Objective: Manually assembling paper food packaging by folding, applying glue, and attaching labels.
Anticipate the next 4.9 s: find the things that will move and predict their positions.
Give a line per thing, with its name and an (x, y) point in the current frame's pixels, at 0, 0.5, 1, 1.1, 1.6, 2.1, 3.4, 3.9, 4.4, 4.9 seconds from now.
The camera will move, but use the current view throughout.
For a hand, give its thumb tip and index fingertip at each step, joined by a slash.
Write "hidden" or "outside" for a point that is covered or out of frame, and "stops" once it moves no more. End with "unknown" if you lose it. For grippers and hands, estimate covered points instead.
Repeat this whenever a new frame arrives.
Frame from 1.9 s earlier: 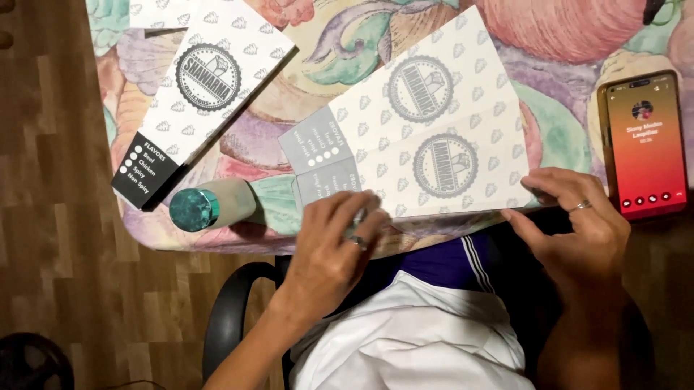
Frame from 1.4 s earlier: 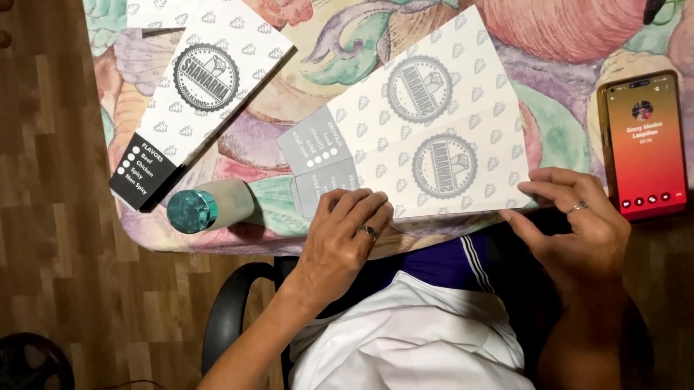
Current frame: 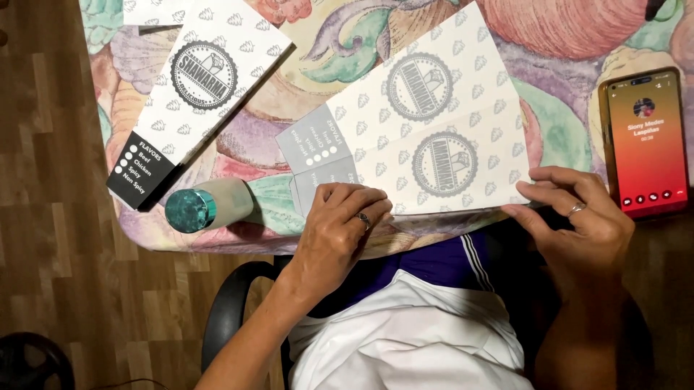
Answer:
left hand: (388, 211)/(388, 203) (390, 213)/(389, 205) (395, 213)/(388, 207) (394, 210)/(387, 206) (396, 210)/(387, 206) (393, 201)/(388, 202) (347, 212)/(345, 209) (330, 216)/(328, 212) (316, 213)/(313, 212) (313, 219)/(309, 210)
right hand: (506, 199)/(523, 185) (510, 190)/(523, 185) (512, 190)/(524, 182) (512, 189)/(524, 182) (510, 188)/(517, 184) (499, 192)/(518, 179) (423, 203)/(424, 203) (386, 209)/(382, 212) (370, 210)/(370, 211) (369, 208)/(369, 209)

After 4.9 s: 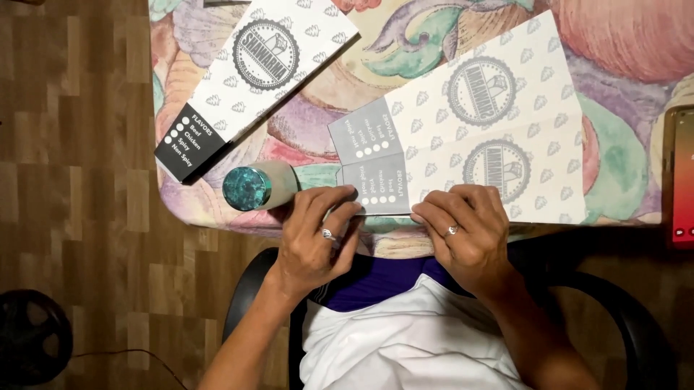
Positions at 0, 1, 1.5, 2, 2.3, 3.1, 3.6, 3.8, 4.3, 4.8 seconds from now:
left hand: (359, 214)/(358, 204) (363, 201)/(356, 207) (364, 198)/(355, 207) (362, 196)/(354, 206) (391, 214)/(395, 208) (422, 242)/(429, 206) (401, 236)/(440, 208) (395, 236)/(445, 209) (392, 237)/(451, 211) (398, 234)/(471, 209)
right hand: (416, 209)/(415, 211) (412, 201)/(414, 203) (414, 201)/(415, 201) (418, 201)/(417, 199) (417, 200)/(418, 198) (453, 203)/(461, 200) (464, 207)/(476, 204) (480, 209)/(486, 209) (484, 211)/(486, 209) (481, 206)/(489, 207)

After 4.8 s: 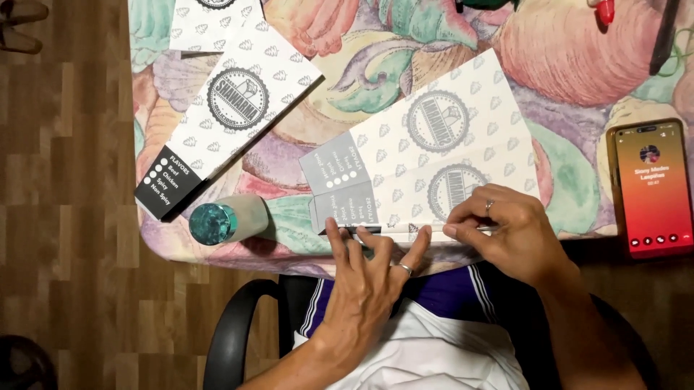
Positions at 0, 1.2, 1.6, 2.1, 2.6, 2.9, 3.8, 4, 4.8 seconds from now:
left hand: (368, 256)/(432, 230) (374, 251)/(449, 224) (380, 249)/(449, 224) (379, 249)/(449, 226) (369, 250)/(439, 227) (371, 250)/(440, 225) (377, 250)/(419, 226) (381, 251)/(419, 226) (377, 258)/(413, 228)
right hand: (444, 226)/(452, 226) (468, 221)/(476, 222) (480, 223)/(490, 223) (494, 218)/(506, 221) (523, 216)/(530, 215) (568, 218)/(546, 211) (459, 245)/(457, 233) (460, 248)/(460, 233) (517, 236)/(518, 231)

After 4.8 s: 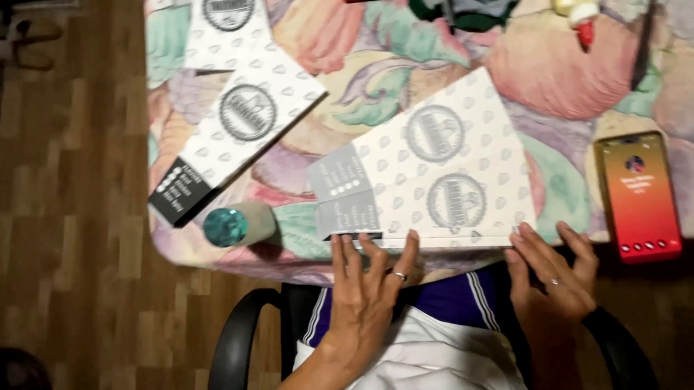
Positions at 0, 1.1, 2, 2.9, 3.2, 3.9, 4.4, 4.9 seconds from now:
glue bottle with red nozzle: (577, 10) (576, 10) (591, 79) (505, 252) (544, 245) (475, 255) (519, 247) (594, 246)
left hand: (379, 264)/(413, 234) (370, 266)/(411, 236) (362, 267)/(416, 237) (371, 263)/(415, 237) (369, 265)/(416, 237) (378, 266)/(417, 236) (373, 262)/(416, 235) (369, 254)/(408, 234)
right hand: (513, 243)/(513, 238) (551, 29)/(625, 5) (580, 77)/(630, 61) (481, 236)/(500, 228) (512, 233)/(543, 233) (451, 238)/(470, 232) (492, 234)/(516, 231) (553, 228)/(591, 234)

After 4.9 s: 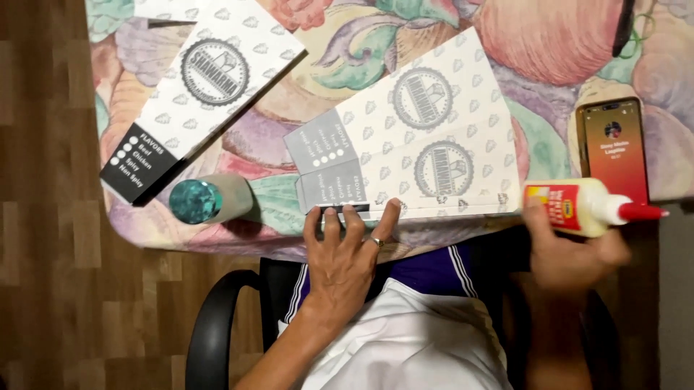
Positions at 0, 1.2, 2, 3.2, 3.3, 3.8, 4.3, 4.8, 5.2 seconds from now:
printed shawarma paper wrapper: (419, 143) (418, 143) (415, 141) (418, 144) (418, 142) (417, 140) (414, 142) (414, 143) (412, 130)
glue bottle with red nozzle: (577, 207) (387, 216) (327, 232) (357, 8) (356, 11) (353, 16) stops
left hand: (353, 226)/(393, 203) (384, 223)/(365, 189) (352, 230)/(320, 208) (365, 42)/(343, 29) (363, 45)/(340, 6) (352, 198)/(356, 211) (337, 218)/(339, 230) (380, 223)/(384, 212) (382, 233)/(390, 218)
right hand: (533, 194)/(568, 199) (418, 231)/(422, 207) (419, 216)/(422, 209) (417, 222)/(424, 208) (417, 221)/(425, 207) (417, 218)/(422, 206) (420, 214)/(421, 205) (420, 205)/(422, 206) (439, 192)/(442, 194)

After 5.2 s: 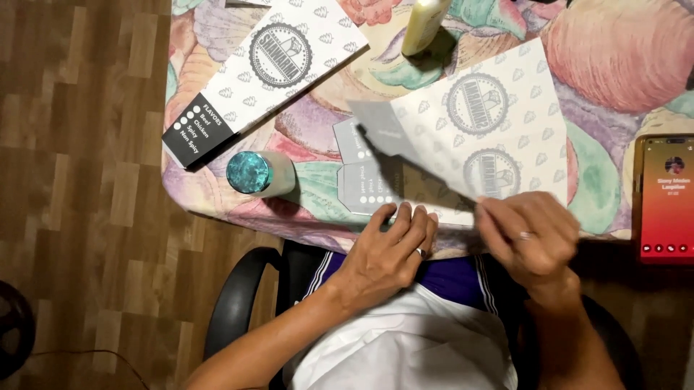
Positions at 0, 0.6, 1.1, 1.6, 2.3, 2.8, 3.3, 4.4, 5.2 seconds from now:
printed shawarma paper wrapper: (466, 135) (469, 141) (465, 142) (465, 140) (465, 146) (474, 162) (470, 168) stops
left hand: (422, 233)/(432, 219) (442, 232)/(436, 207) (449, 232)/(436, 192) (448, 230)/(434, 193) (446, 231)/(435, 193) (446, 231)/(431, 206) (416, 202)/(415, 195) (396, 174)/(401, 176) (408, 176)/(413, 190)
right hand: (484, 201)/(488, 203) (458, 198)/(456, 197) (478, 90)/(480, 80) (447, 77)/(451, 61) (471, 92)/(474, 82) (436, 192)/(440, 187) (434, 194)/(433, 191) (516, 216)/(518, 213) (527, 227)/(524, 211)

